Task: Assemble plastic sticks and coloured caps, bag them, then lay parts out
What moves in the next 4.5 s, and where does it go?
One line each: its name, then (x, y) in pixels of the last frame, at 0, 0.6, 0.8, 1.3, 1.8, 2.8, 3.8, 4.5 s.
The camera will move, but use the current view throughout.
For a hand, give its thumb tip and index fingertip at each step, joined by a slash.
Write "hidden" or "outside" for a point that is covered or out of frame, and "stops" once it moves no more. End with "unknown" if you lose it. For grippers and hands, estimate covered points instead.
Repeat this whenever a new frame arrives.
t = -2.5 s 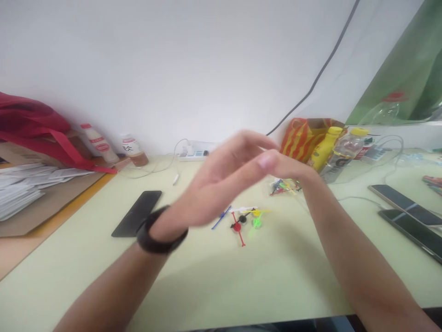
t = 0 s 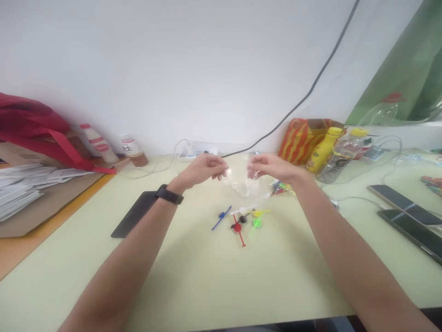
clear plastic bag: (243, 184) (239, 190) (244, 190) (235, 174) (234, 170) (235, 176) (219, 170) (216, 169)
blue plastic stick with cap: (222, 217) (222, 217) (222, 217) (222, 217) (222, 217) (222, 217) (222, 217) (225, 189)
left hand: (230, 167)/(228, 171) (230, 175)/(223, 181) (230, 180)/(229, 178) (229, 174)/(224, 177) (230, 171)/(226, 173) (240, 176)/(239, 182) (211, 172)/(220, 168) (206, 167)/(217, 164)
right hand: (248, 172)/(250, 174) (243, 181)/(250, 188) (249, 184)/(257, 188) (246, 155)/(251, 157) (243, 160)/(246, 156) (241, 182)/(229, 179) (234, 177)/(233, 179) (227, 193)/(219, 189)

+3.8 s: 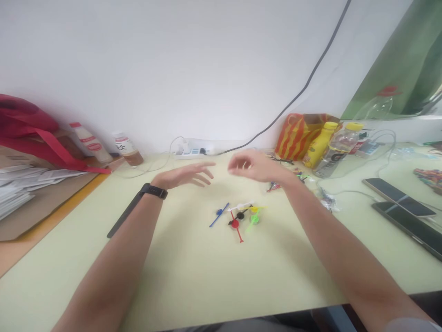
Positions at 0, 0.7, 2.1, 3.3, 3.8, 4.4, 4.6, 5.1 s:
clear plastic bag: (215, 168) (212, 166) (228, 166) (221, 171) (220, 172) (224, 173) stops
blue plastic stick with cap: (220, 213) (221, 187) (242, 155) (218, 183) (216, 185) (219, 188) stops
white plastic stick with cap: (240, 206) (240, 206) (240, 206) (235, 194) (251, 152) (233, 167) (229, 177) (228, 179)
left hand: (207, 170)/(217, 166) (202, 165)/(213, 162) (222, 165)/(237, 166) (218, 169)/(230, 170) (216, 170)/(230, 173) (220, 171)/(235, 174) (219, 171)/(234, 173) (223, 176)/(236, 176)
right hand: (230, 175)/(229, 176) (223, 191)/(215, 187) (241, 148)/(249, 159) (249, 198)/(249, 197) (255, 153)/(256, 151) (241, 167)/(236, 165) (243, 162)/(241, 164) (246, 170)/(247, 172)

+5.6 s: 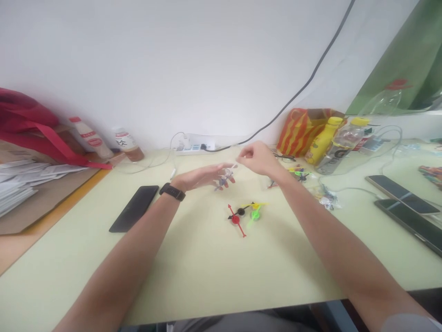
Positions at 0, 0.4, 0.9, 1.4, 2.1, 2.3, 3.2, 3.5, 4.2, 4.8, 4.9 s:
clear plastic bag: (228, 170) (224, 167) (220, 167) (221, 169) (227, 170) (227, 170) (220, 168) (216, 172) (227, 168) (229, 161) (229, 161)
blue plastic stick with cap: (222, 183) (218, 180) (216, 180) (216, 184) (222, 186) (223, 185) (220, 181) (218, 185) (231, 179) hidden hidden
yellow plastic stick with cap: (256, 206) (256, 206) (254, 202) (250, 159) (244, 151) (228, 166) (216, 179) (212, 183) (221, 182) hidden hidden
black plastic stick with cap: (240, 211) (240, 211) (240, 211) (240, 211) (240, 211) (240, 211) (238, 210) (234, 191) (240, 150) (242, 150) (245, 149)
left hand: (223, 166)/(237, 168) (218, 163)/(232, 165) (217, 163)/(229, 166) (218, 167)/(231, 168) (222, 166)/(237, 169) (223, 164)/(238, 169) (222, 171)/(227, 166) (216, 174)/(222, 161) (231, 179)/(237, 159) (223, 174)/(234, 150) (222, 174)/(233, 149)
right hand: (239, 160)/(240, 163) (243, 155)/(247, 164) (244, 205)/(245, 203) (258, 154)/(259, 155) (257, 144)/(251, 147) (242, 156)/(237, 159) (246, 207)/(244, 204) (241, 185)/(239, 185) (249, 147)/(246, 148) (254, 146)/(248, 146) (256, 144)/(251, 145)

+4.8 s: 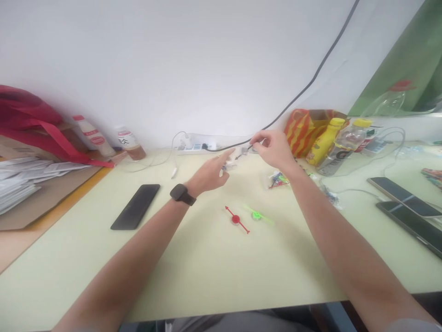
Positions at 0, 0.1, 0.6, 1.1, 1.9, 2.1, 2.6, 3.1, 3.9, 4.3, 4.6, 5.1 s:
clear plastic bag: (231, 160) (231, 160) (231, 159) (230, 160) (230, 167) (232, 167) (235, 169) (225, 168) (231, 170) (233, 175) (232, 174) (229, 170)
blue plastic stick with cap: hidden hidden hidden hidden (231, 178) (233, 177) (241, 180) (232, 174) stops
black plastic stick with cap: (244, 150) (247, 149) (233, 158) (229, 162) (224, 167) (224, 167) (230, 172) (222, 170) hidden hidden hidden hidden
green plastic stick with cap: (256, 216) (256, 216) (256, 216) (256, 216) (256, 216) (256, 216) (256, 216) (256, 216) (239, 151) (238, 156) (234, 165) (231, 169)
left hand: (225, 174)/(236, 150) (224, 174)/(235, 149) (222, 171)/(233, 146) (224, 171)/(234, 146) (229, 175)/(237, 153) (230, 176)/(238, 153) (238, 182)/(239, 160) (234, 180)/(230, 170) (239, 183)/(235, 170) (240, 190)/(237, 171) (239, 188)/(237, 173) (237, 182)/(233, 170)
right hand: (256, 146)/(250, 147) (258, 144)/(253, 145) (243, 155)/(244, 151) (237, 154)/(233, 159) (236, 165)/(230, 158) (235, 165)/(237, 160) (238, 158)/(238, 158) (241, 208)/(243, 202) (243, 146)/(242, 147) (244, 152)/(237, 155) (245, 159)/(235, 161) (238, 158)/(235, 160)

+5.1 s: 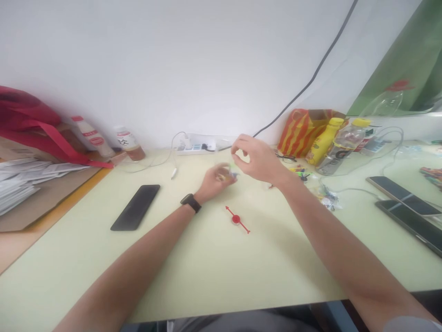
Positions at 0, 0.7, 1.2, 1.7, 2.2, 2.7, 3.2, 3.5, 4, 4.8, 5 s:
clear plastic bag: (229, 170) (227, 170) (234, 175) (233, 177) (238, 188) (249, 185) (249, 196) (258, 185) (253, 200) (248, 213) (243, 197)
blue plastic stick with cap: (233, 176) (231, 173) (238, 183) (237, 185) (243, 198) (252, 194) (255, 203) (263, 194) (263, 210) (250, 219) (248, 202)
yellow plastic stick with cap: (225, 180) (222, 177) (226, 183) (230, 190) (236, 199) (244, 195) (247, 207) (252, 195) (253, 212) (242, 221) (240, 218)
green plastic stick with cap: (231, 169) (236, 174) (239, 177) (239, 179) (246, 192) (258, 190) (260, 198) (269, 188) (267, 207) (256, 216) (254, 214)
red plastic stick with cap: (236, 219) (234, 206) (230, 158) (227, 179) (234, 185) (245, 181) (244, 192) (253, 181) (249, 202) (238, 195) (238, 189)
left hand: (237, 181)/(233, 170) (235, 184)/(231, 181) (241, 185)/(239, 180) (238, 183)/(237, 183) (238, 199)/(241, 191) (237, 210)/(234, 205) (238, 213)/(236, 211) (237, 212)/(234, 211) (226, 197)/(230, 183) (230, 206)/(235, 186) (234, 212)/(237, 192)
right hand: (238, 157)/(235, 159) (234, 209)/(235, 211) (234, 154)/(232, 157) (231, 166)/(234, 166) (242, 178)/(241, 157) (256, 173)/(256, 174) (255, 178)/(253, 181) (266, 172)/(264, 172) (256, 180)/(256, 185) (249, 189)/(247, 193) (249, 189)/(247, 194)

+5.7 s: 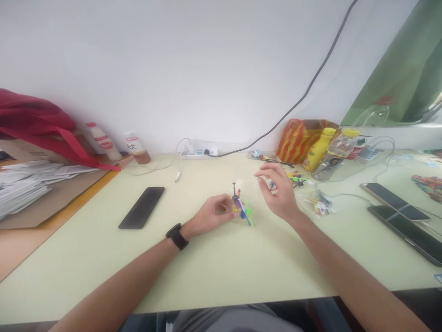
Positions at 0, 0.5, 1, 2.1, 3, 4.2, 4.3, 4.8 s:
clear plastic bag: (241, 207) (237, 203) (239, 206) (232, 219) (231, 222) (239, 203) (239, 202) (237, 209)
blue plastic stick with cap: (243, 214) (242, 210) hidden (236, 224) (235, 228) (241, 211) (243, 210) (239, 216)
yellow plastic stick with cap: (235, 212) hidden hidden (229, 222) (228, 227) (227, 205) (229, 208) hidden
black plastic stick with cap: (235, 197) (231, 197) (232, 203) (226, 210) (226, 216) (240, 200) (239, 199) hidden
green plastic stick with cap: (249, 213) (249, 212) (250, 210) (242, 226) (242, 227) (245, 206) (248, 204) (245, 212)
red plastic stick with cap: (240, 199) (235, 197) hidden (229, 207) (230, 210) (242, 193) (242, 193) (239, 202)
left hand: (239, 215)/(235, 212) (238, 211)/(239, 202) (229, 197)/(232, 196) (228, 196)/(233, 199) (229, 194)/(232, 201) (239, 214)/(238, 195) (239, 214)/(240, 197) (236, 200)/(239, 199)
right hand: (260, 180)/(255, 176) (244, 198)/(241, 195) (239, 203)/(238, 202) (231, 214)/(228, 200) (231, 215)/(232, 206) (246, 191)/(251, 174) (246, 191)/(248, 182) (239, 197)/(242, 190)

